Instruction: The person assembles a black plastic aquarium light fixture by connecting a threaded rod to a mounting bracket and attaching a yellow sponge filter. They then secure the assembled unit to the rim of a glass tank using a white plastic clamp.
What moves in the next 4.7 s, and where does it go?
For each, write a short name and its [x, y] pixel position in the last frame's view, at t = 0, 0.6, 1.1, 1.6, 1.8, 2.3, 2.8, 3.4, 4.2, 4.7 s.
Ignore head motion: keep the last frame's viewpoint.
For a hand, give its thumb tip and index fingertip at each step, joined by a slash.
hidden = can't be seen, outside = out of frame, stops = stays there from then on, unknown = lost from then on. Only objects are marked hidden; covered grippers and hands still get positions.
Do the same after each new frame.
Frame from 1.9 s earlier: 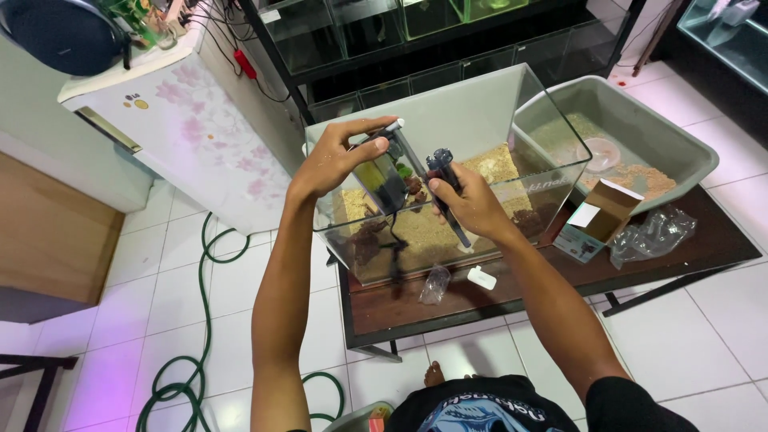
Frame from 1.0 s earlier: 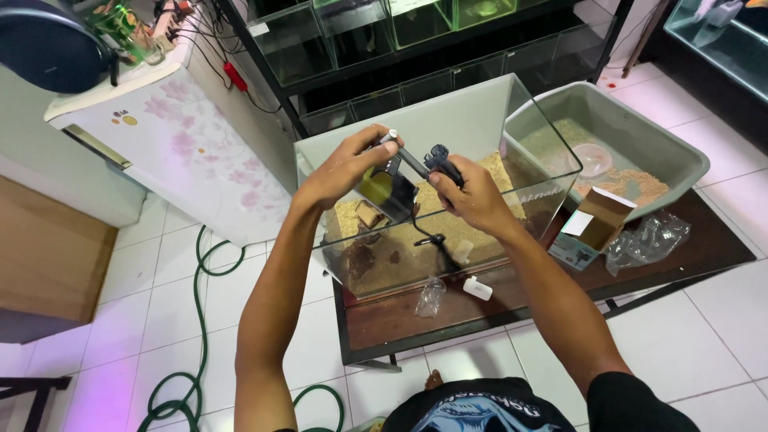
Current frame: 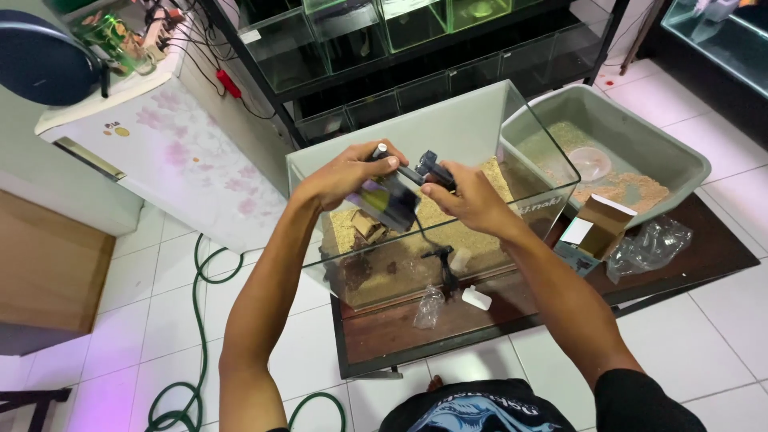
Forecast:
translucent dark filter housing with cord: [386, 200] [386, 182] [387, 169] [391, 173] [391, 174] [385, 181] [390, 182] [392, 182] [384, 188] [287, 228]
grey intake tube with black skimmer: [421, 174] [415, 152] [418, 146] [421, 145] [417, 144] [412, 141] [418, 140] [438, 131] [404, 153] [317, 174]
yellow filter sponge: [376, 197] [371, 173] [368, 149] [367, 147] [365, 147] [357, 147] [359, 144] [352, 147] [340, 164] [232, 213]
left hand: [405, 167]/[411, 168] [392, 140]/[396, 141] [396, 152]/[385, 101] [411, 167]/[362, 79] [409, 167]/[326, 78] [395, 156]/[332, 84] [393, 156]/[343, 92] [371, 142]/[360, 125] [330, 149]/[347, 148] [233, 200]/[238, 190]
right hand: [426, 186]/[429, 187] [418, 165]/[423, 170] [421, 158]/[425, 162] [425, 158]/[426, 161] [419, 155]/[421, 160] [412, 155]/[420, 158] [418, 154]/[425, 156] [436, 140]/[439, 144] [405, 167]/[402, 167] [314, 183]/[315, 185]

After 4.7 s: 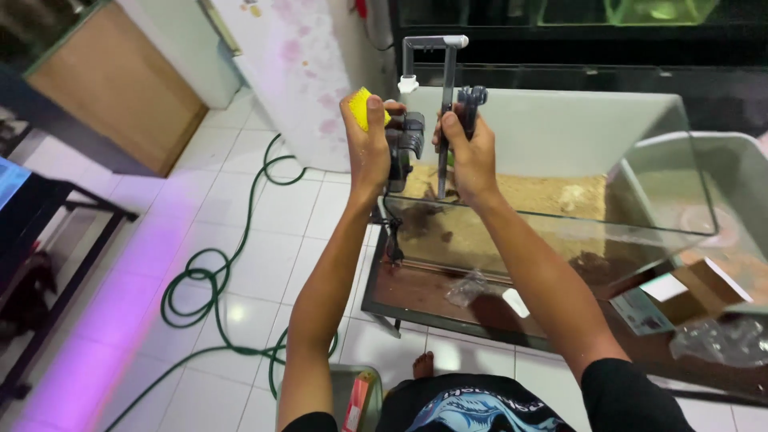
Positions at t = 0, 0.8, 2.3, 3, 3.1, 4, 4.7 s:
translucent dark filter housing with cord: [402, 146] [393, 110] [400, 104] [392, 117] stops
grey intake tube with black skimmer: [452, 106] [429, 86] [429, 78] [463, 141] [483, 161] [573, 290] [562, 292]
yellow filter sponge: [362, 109] [357, 79] [366, 69] [410, 153] [432, 178] [539, 277] [547, 289]
left hand: [373, 95]/[373, 91] [366, 72]/[367, 64] [383, 64]/[383, 55] [411, 123]/[429, 108] [429, 152]/[449, 132] [580, 278]/[517, 192] [553, 250]/[553, 216]
right hand: [446, 113]/[443, 117] [427, 86]/[427, 90] [427, 82]/[426, 87] [467, 150]/[466, 158] [485, 171]/[486, 174] [566, 296]/[554, 294] [551, 310]/[542, 309]

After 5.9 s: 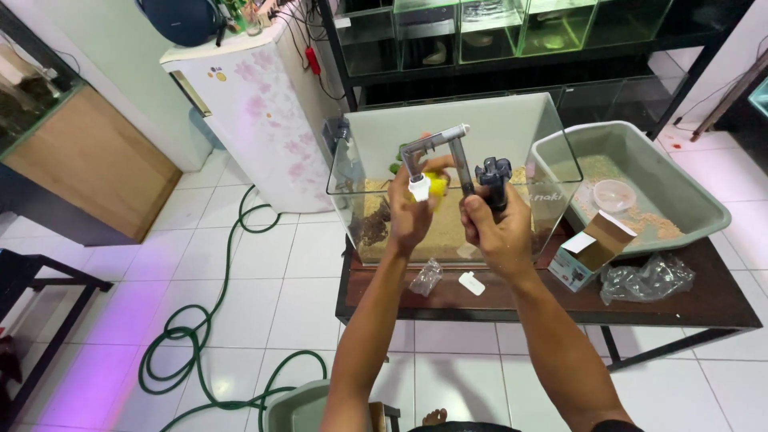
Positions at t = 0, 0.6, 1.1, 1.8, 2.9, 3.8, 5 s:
grey intake tube with black skimmer: [472, 178] [467, 189] [478, 188] [473, 189] [471, 175] [439, 166] [351, 115]
yellow filter sponge: [436, 185] [408, 155] [443, 179] [439, 186] [417, 195] [381, 181] [310, 113]
left hand: [435, 196]/[426, 142] [389, 157]/[432, 118] [477, 165]/[479, 159] [473, 164]/[471, 168] [427, 158]/[439, 157] [400, 147]/[405, 141] [328, 107]/[328, 104]
right hand: [470, 193]/[473, 196] [467, 201]/[472, 207] [478, 195]/[477, 208] [473, 198]/[473, 208] [469, 194]/[464, 187] [443, 188]/[446, 176] [356, 133]/[362, 127]

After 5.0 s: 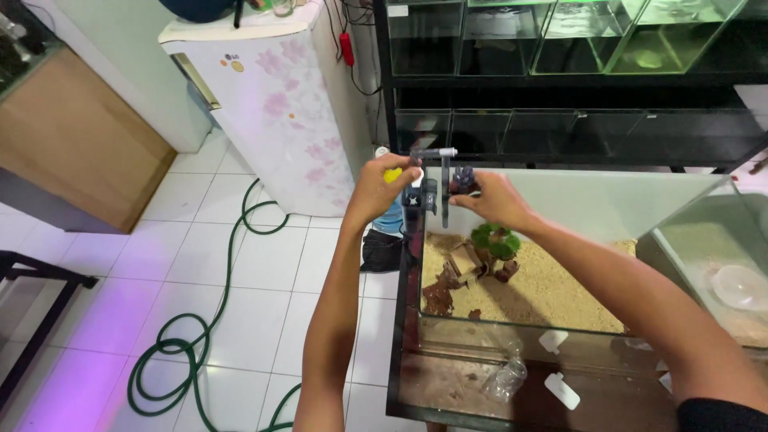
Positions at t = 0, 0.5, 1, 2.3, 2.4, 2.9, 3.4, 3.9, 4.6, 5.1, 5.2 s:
grey intake tube with black skimmer: [449, 182] [442, 191] [440, 196] [430, 203] [430, 203] [425, 204] [429, 202] [428, 206] [428, 204] [441, 204] [441, 204]
yellow filter sponge: [392, 176] [399, 182] [396, 179] [395, 222] [397, 226] [399, 218] [398, 216] [398, 216] [394, 212] [384, 179] [389, 170]
left hand: [423, 173]/[417, 165] [419, 188]/[417, 178] [417, 187]/[418, 169] [402, 174]/[404, 187] [399, 175]/[402, 188] [415, 176]/[413, 187] [411, 170]/[413, 182] [418, 170]/[414, 177] [416, 170]/[411, 177] [383, 183]/[382, 151] [392, 180]/[390, 140]
right hand: [449, 204]/[456, 195] [444, 222]/[449, 211] [444, 220]/[445, 205] [424, 185]/[419, 199] [426, 189]/[419, 202] [443, 211]/[423, 207] [440, 199]/[421, 198] [439, 205]/[423, 206] [444, 208]/[416, 204] [435, 170]/[426, 153] [438, 171]/[426, 151]

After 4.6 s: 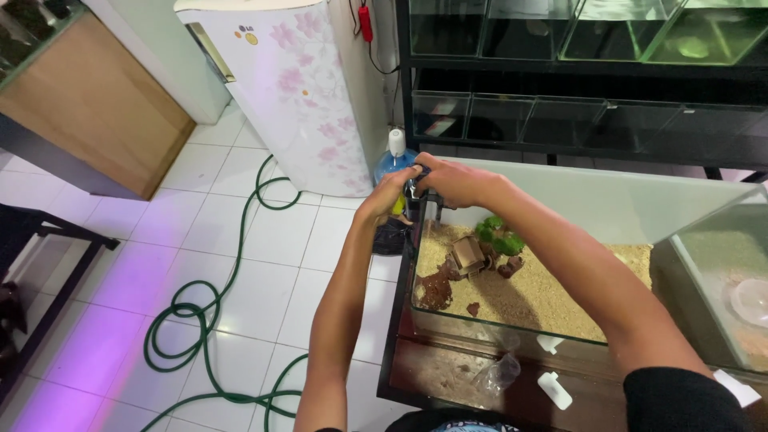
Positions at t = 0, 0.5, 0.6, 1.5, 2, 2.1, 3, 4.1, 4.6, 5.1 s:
yellow filter sponge: [397, 205] [387, 173] [393, 164] [424, 174] [418, 190] [417, 191] [421, 194] [419, 185] stops
left hand: [422, 163]/[418, 169] [386, 176]/[387, 142] [395, 174]/[395, 131] [415, 174]/[416, 151] [415, 184]/[414, 183] [415, 193]/[413, 186] [414, 191]/[413, 188] [417, 190]/[426, 171] [420, 186]/[427, 172] [423, 186]/[429, 165]
right hand: [449, 204]/[421, 198] [440, 166]/[432, 147] [443, 167]/[432, 145] [429, 173]/[428, 161] [422, 177]/[421, 175] [420, 183]/[421, 179] [448, 186]/[425, 185] [438, 179]/[433, 168] [438, 168]/[434, 168] [444, 171]/[438, 167]

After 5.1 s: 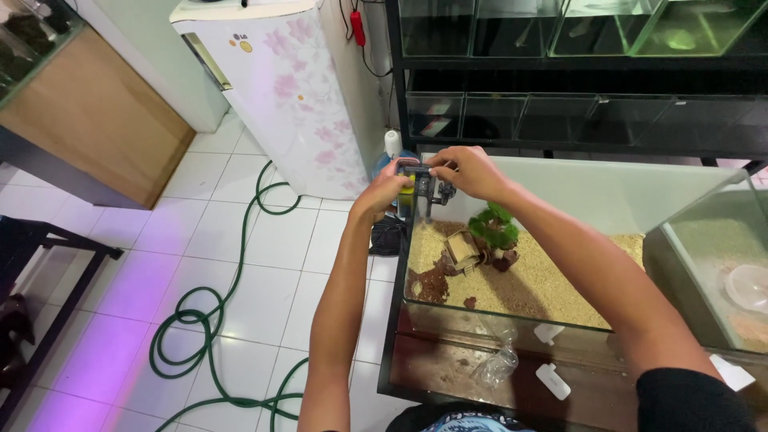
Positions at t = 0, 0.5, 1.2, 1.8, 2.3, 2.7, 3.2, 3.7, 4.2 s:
left hand: [413, 184]/[418, 163] [401, 189]/[408, 159] [399, 182]/[407, 150] [398, 179]/[407, 149] [408, 181]/[413, 146] [410, 179]/[411, 154] [410, 178]/[410, 152] [407, 147]/[402, 121] [574, 208]/[576, 184]
right hand: [432, 168]/[427, 164] [430, 167]/[427, 164] [477, 186]/[459, 181] [478, 187]/[470, 199] [459, 172]/[457, 170] [434, 169]/[431, 160] [435, 166]/[432, 160] [463, 172]/[462, 136] [610, 215]/[611, 180]

